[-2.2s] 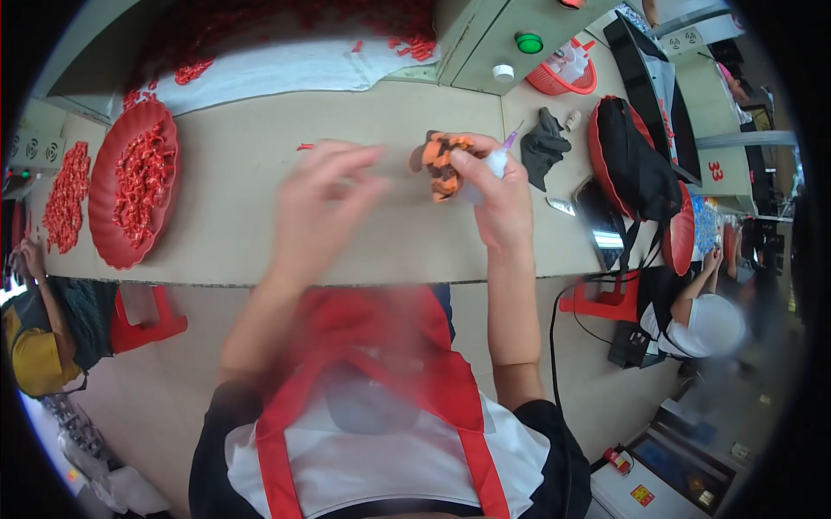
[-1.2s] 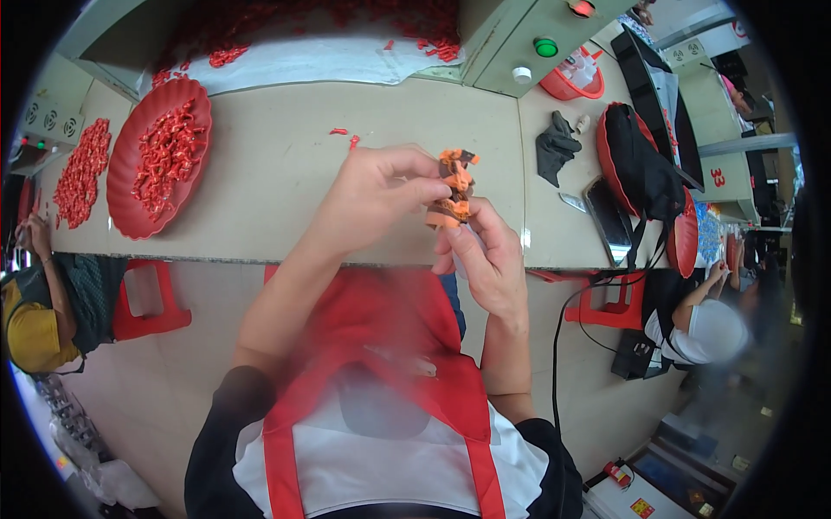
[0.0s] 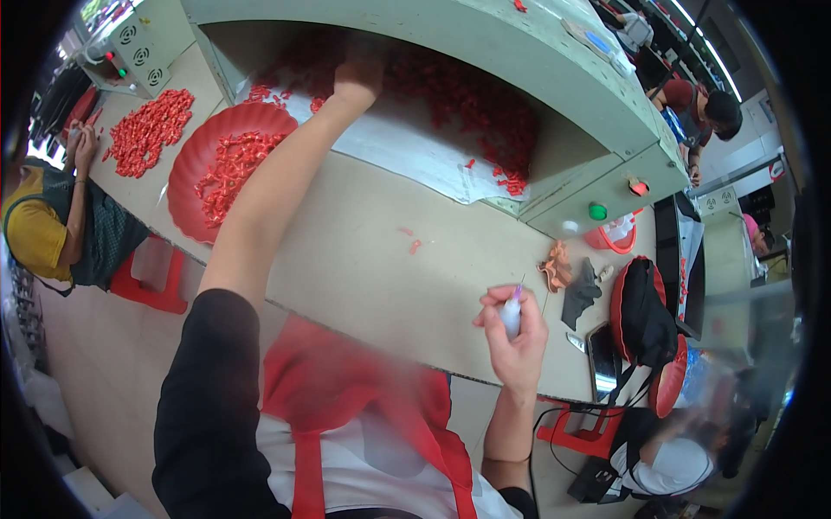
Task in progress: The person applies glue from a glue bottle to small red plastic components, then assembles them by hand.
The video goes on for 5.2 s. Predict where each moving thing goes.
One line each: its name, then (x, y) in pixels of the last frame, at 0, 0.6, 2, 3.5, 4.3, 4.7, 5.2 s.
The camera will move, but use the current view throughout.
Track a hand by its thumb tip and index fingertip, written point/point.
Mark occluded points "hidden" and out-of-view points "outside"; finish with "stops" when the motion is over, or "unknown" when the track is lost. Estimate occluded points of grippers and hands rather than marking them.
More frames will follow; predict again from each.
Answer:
white glue bottle with purple needle tip: (512, 314) (534, 249) (523, 297) (520, 296) (521, 290) (484, 175) (515, 237)
red plastic figure body: hidden (477, 223) (475, 234) (477, 237) (470, 231) (423, 173) (459, 210)
small red plastic limb: (470, 163) (470, 163) (470, 163) (470, 163) (470, 163) (474, 163) (474, 223)
left hand: (380, 73)/(384, 63) (460, 221)/(476, 218) (461, 224)/(480, 225) (464, 227)/(483, 230) (459, 223)/(474, 222) (413, 170)/(429, 168) (444, 198)/(460, 201)
right hand: (491, 307)/(495, 296) (515, 259)/(540, 230) (499, 284)/(530, 270) (502, 284)/(522, 269) (505, 277)/(524, 266) (473, 187)/(485, 174) (484, 224)/(483, 219)

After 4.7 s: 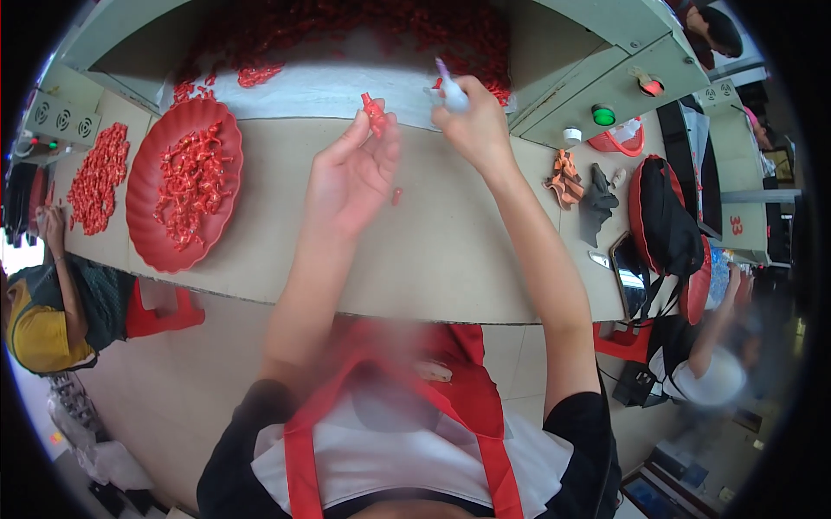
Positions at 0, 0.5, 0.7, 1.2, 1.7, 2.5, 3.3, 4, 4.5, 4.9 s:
white glue bottle with purple needle tip: (453, 93) (506, 163) (520, 181) (507, 212) (516, 216) (504, 225) (520, 180) (518, 178) (566, 157) (557, 159)
red plastic figure body: (374, 114) (430, 145) (454, 162) (458, 167) (461, 170) (458, 170) (456, 182) (449, 193) (437, 169) (439, 163)
small red plastic limb: (438, 83) (447, 158) (469, 171) (472, 174) (479, 178) (482, 179) (479, 177) (483, 180) (461, 163) hidden
left hand: (360, 115)/(380, 106) (407, 136)/(429, 133) (436, 156)/(453, 148) (443, 168)/(452, 152) (448, 174)/(455, 156) (444, 172)/(457, 159) (445, 175)/(453, 167) (436, 191)/(459, 179) (413, 161)/(445, 153) (433, 162)/(457, 152)
right hand: (444, 109)/(453, 91) (464, 156)/(462, 150) (480, 176)/(481, 167) (474, 186)/(482, 179) (480, 189)/(489, 183) (474, 197)/(484, 188) (481, 179)/(484, 173) (482, 183)/(485, 176) (563, 158)/(574, 143) (567, 181)/(565, 160)

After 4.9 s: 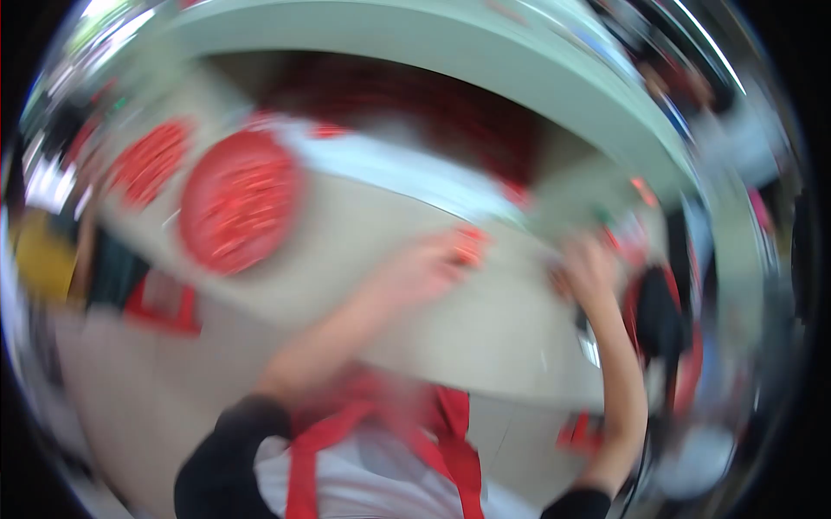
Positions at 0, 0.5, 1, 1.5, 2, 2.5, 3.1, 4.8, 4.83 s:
white glue bottle with purple needle tip: (566, 254) (553, 255) (535, 280) (523, 290) (526, 284) (524, 293) (522, 298) (506, 269) (499, 269)
red plastic figure body: (467, 245) (477, 214) (471, 231) (460, 238) (461, 231) (466, 233) (470, 240) (418, 207) (406, 207)
left hand: (463, 243)/(483, 239) (465, 204)/(480, 208) (457, 227)/(476, 218) (443, 226)/(470, 226) (445, 220)/(467, 222) (472, 251)/(465, 228) (474, 258)/(467, 235) (430, 230)/(422, 208) (417, 227)/(409, 206)
right hand: (574, 276)/(574, 257) (540, 245)/(547, 232) (505, 275)/(516, 255) (493, 283)/(505, 261) (499, 280)/(519, 254) (503, 292)/(530, 271) (501, 291)/(527, 276) (496, 277)/(504, 265) (490, 274)/(496, 265)

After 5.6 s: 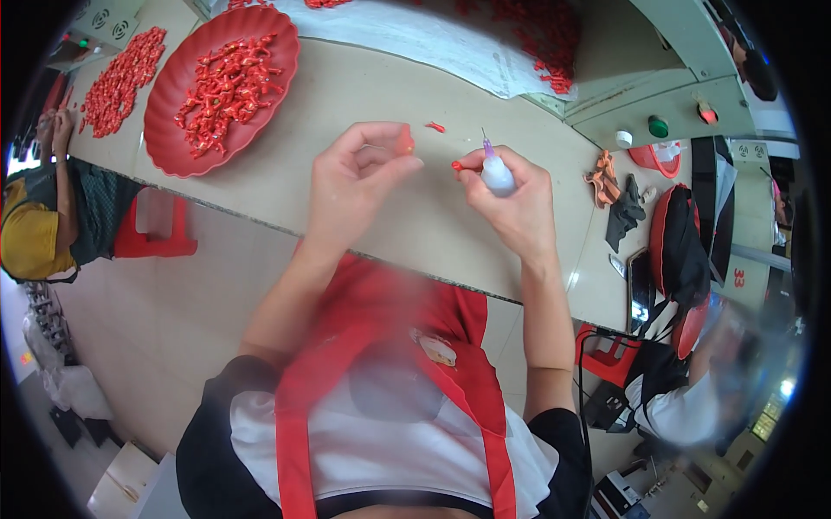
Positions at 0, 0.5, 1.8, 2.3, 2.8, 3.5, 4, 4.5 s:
white glue bottle with purple needle tip: (497, 175) (497, 192) (518, 163) (510, 164) (509, 164) (514, 166) (508, 178) (506, 186)
red plastic figure body: (404, 141) (438, 163) (464, 164) (461, 162) (459, 161) (463, 158) (473, 160) (477, 165)
small red plastic limb: (457, 166) (454, 175) (476, 166) hidden hidden hidden (463, 145) (467, 150)
left hand: (412, 160)/(402, 132) (433, 176)/(436, 146) (469, 181)/(465, 158) (466, 177)/(464, 157) (465, 174)/(464, 157) (467, 174)/(464, 151) (463, 158)/(477, 150) (454, 147)/(458, 136)
right hand: (466, 175)/(465, 170) (460, 186)/(464, 177) (482, 161)/(488, 162) (478, 153)/(480, 158) (476, 155)/(480, 160) (479, 159)/(486, 157) (463, 191)/(487, 143) (467, 185)/(488, 144)

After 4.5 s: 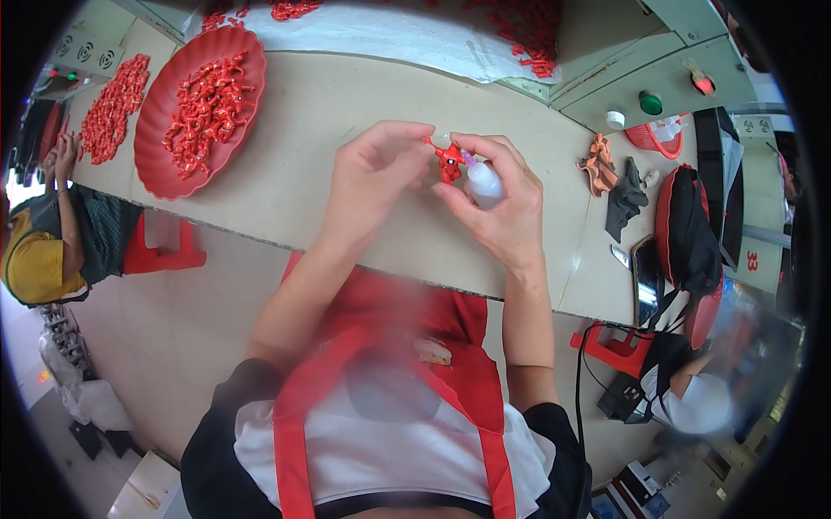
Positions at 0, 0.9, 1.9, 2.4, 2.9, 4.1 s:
white glue bottle with purple needle tip: (483, 182) (482, 186) (481, 213) (502, 255) (497, 265) (492, 253)
red plastic figure body: (451, 162) (446, 168) (434, 185) (459, 219) (457, 226) (449, 219)
small red plastic limb: hidden hidden (457, 188) (480, 225) (478, 233) (471, 225)
small red plastic limb: (435, 148) (426, 158) (416, 164) (447, 199) (443, 207) (436, 200)
left hand: (424, 146)/(430, 134) (423, 158)/(428, 146) (409, 169)/(416, 147) (432, 194)/(441, 176) (431, 202)/(439, 184) unknown
right hand: (444, 184)/(460, 139) (431, 200)/(452, 148) (420, 215)/(447, 156) (437, 247)/(471, 195) (437, 252)/(463, 202) (431, 245)/(456, 194)

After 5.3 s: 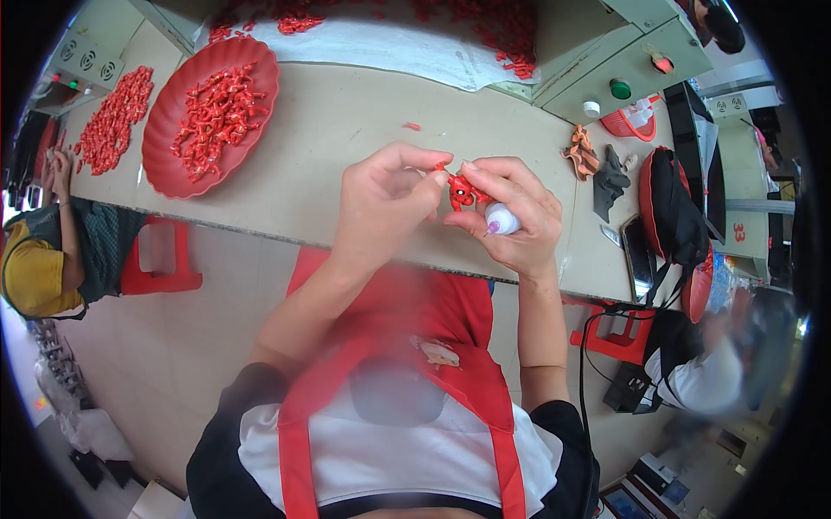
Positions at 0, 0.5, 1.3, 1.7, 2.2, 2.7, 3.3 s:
white glue bottle with purple needle tip: (501, 219) (496, 215) (544, 277) (574, 285) (561, 218) (576, 190) (610, 136)
red plastic figure body: (461, 192) (460, 191) (521, 244) (552, 254) (542, 194) (517, 172) (503, 136)
small red plastic limb: (480, 197) (477, 194) hidden hidden hidden hidden (517, 138)
small red plastic limb: (448, 175) (448, 178) (516, 223) hidden hidden hidden hidden
left hand: (439, 177)/(443, 164) (437, 177)/(443, 163) (505, 211)/(515, 201) (540, 227)/(546, 215) (528, 172)/(532, 165) (511, 152)/(513, 147) (487, 117)/(486, 109)
right hand: (451, 213)/(466, 169) (448, 211)/(465, 162) (495, 263)/(541, 225) (529, 273)/(571, 240) (530, 213)/(558, 179) (554, 178)/(581, 152) (598, 134)/(614, 127)

